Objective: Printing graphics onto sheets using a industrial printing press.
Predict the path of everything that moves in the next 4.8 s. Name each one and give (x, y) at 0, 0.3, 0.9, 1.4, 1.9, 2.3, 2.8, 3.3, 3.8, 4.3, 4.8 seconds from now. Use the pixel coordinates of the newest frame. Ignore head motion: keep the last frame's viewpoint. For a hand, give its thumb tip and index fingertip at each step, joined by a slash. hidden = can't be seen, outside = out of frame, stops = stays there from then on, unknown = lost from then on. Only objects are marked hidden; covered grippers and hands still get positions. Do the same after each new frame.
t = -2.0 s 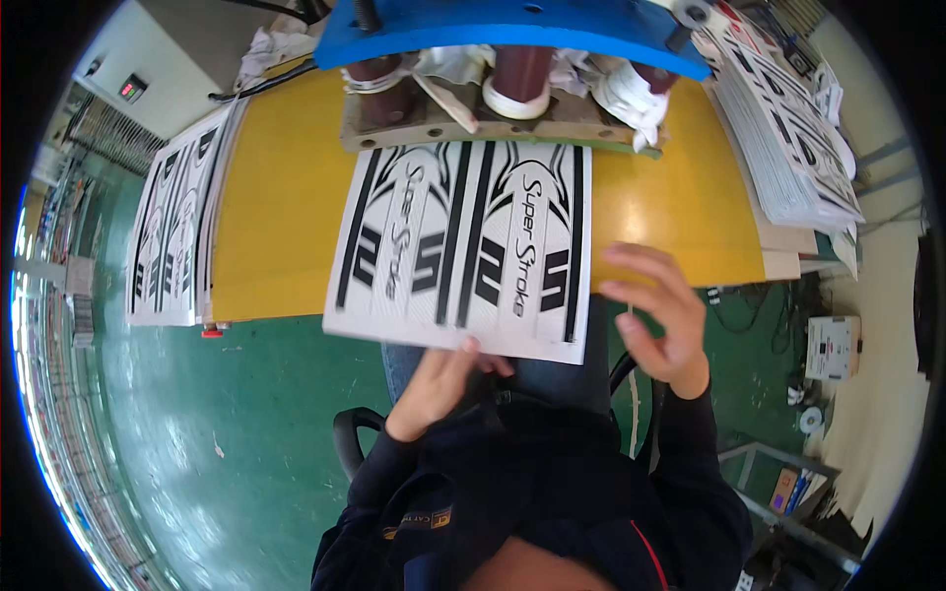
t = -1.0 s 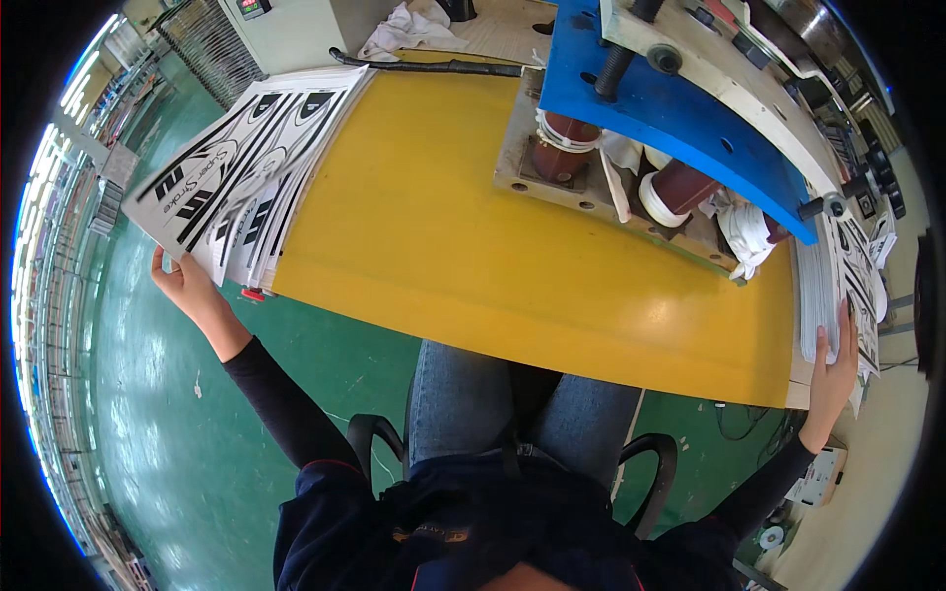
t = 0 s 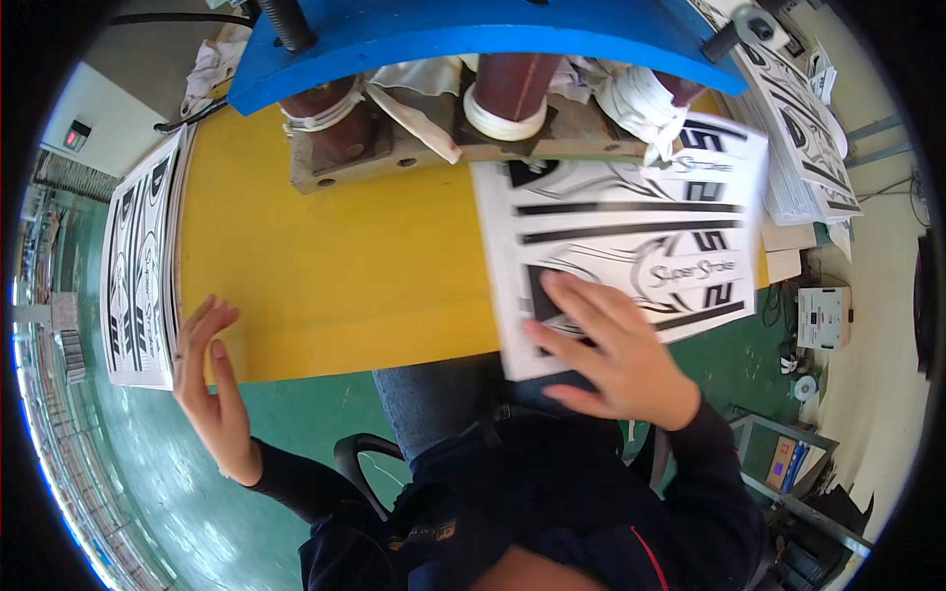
white sheet with black Super Stroke graphics: (621, 229) (538, 246) (498, 238) (494, 242) (510, 254) (500, 245) (521, 241) stops
left hand: (211, 340)/(220, 308) (295, 313)/(309, 282) (333, 288)/(343, 235) (336, 292)/(344, 229) unknown
right hand: (553, 383)/(531, 316) (490, 445)/(436, 409) (685, 220)/(682, 177) (689, 223)/(680, 176) (691, 223)/(677, 176) (689, 223)/(678, 177) (681, 223)/(673, 178) stops

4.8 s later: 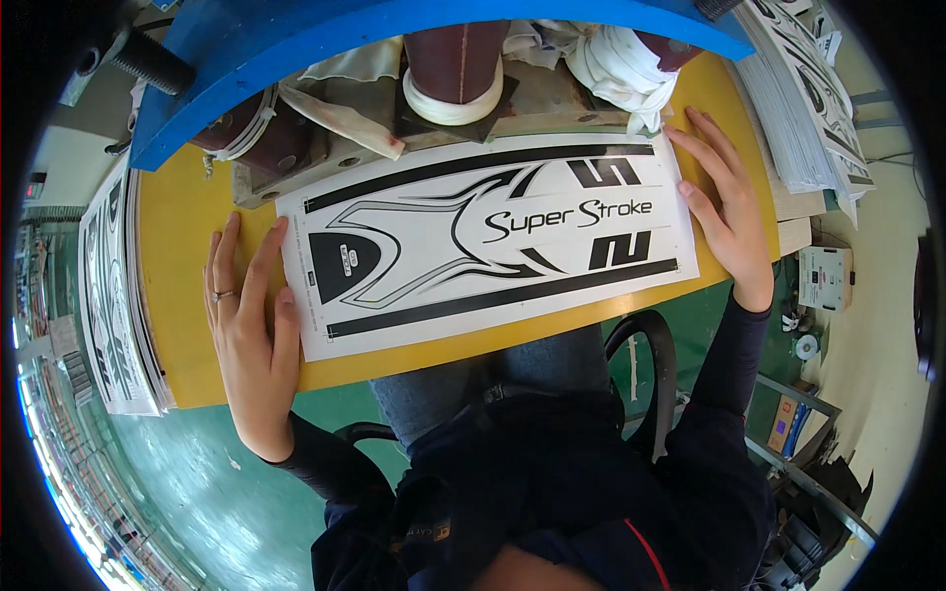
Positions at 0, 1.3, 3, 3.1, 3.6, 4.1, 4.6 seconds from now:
white sheet with black Super Stroke graphics: (485, 226) (478, 235) (454, 248) stops
left hand: (276, 291)/(279, 228) (277, 291)/(281, 228) (295, 301)/(286, 256) (298, 312)/(289, 270) unknown
right hand: (682, 182)/(671, 133) (685, 181)/(671, 133) (681, 172)/(683, 120) (681, 170)/(682, 120) (677, 147)/(669, 105) unknown

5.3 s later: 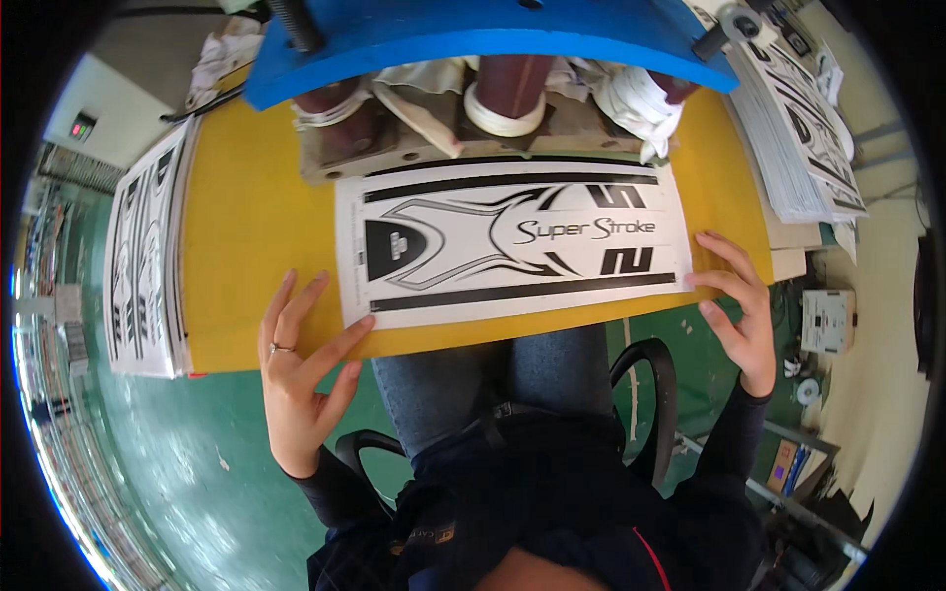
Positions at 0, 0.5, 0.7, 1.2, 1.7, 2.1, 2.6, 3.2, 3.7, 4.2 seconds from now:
white sheet with black Super Stroke graphics: (513, 233) (508, 184) (501, 174) (491, 172) (493, 168) (497, 167) (499, 167) (494, 166) (510, 164) (513, 169)
left hand: (350, 365)/(365, 326) (338, 271)/(336, 220) (344, 275)/(333, 209) (361, 282)/(339, 203) (375, 279)/(350, 196) (376, 275)/(352, 196) (358, 262)/(348, 195) (355, 264)/(347, 196) (339, 268)/(339, 198) (337, 272)/(335, 201)
right hand: (702, 310)/(694, 283) (681, 247)/(669, 208) (679, 204)/(669, 166) (686, 206)/(677, 171) (686, 206)/(680, 168) (687, 203)/(682, 165) unknown

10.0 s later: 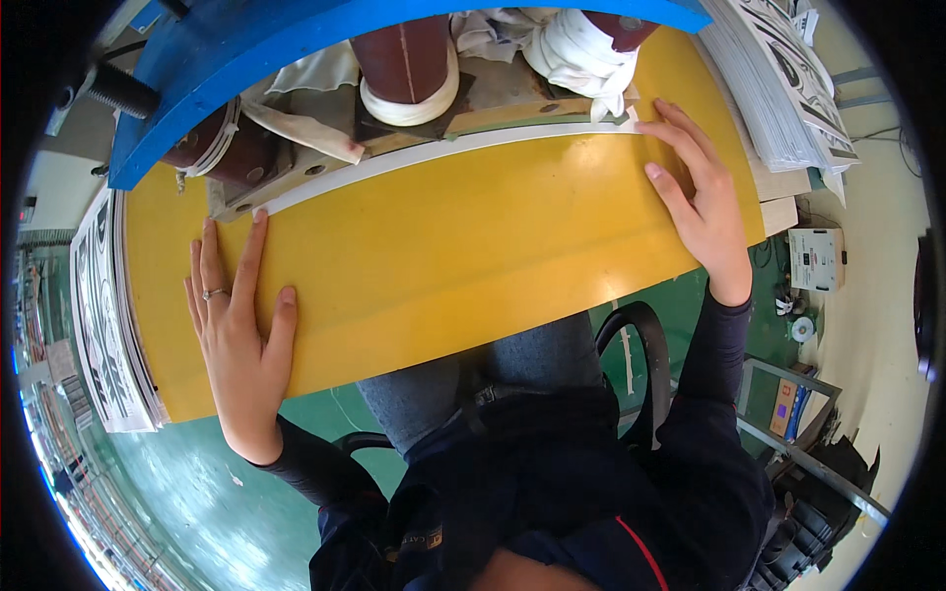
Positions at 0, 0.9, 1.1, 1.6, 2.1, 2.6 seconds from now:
left hand: (277, 293)/(261, 220) (280, 295)/(263, 226) (280, 302)/(259, 240) outside/(798, 577) outside outside
right hand: (652, 165)/(646, 129) (650, 170)/(661, 105) (650, 171)/(663, 106) unknown

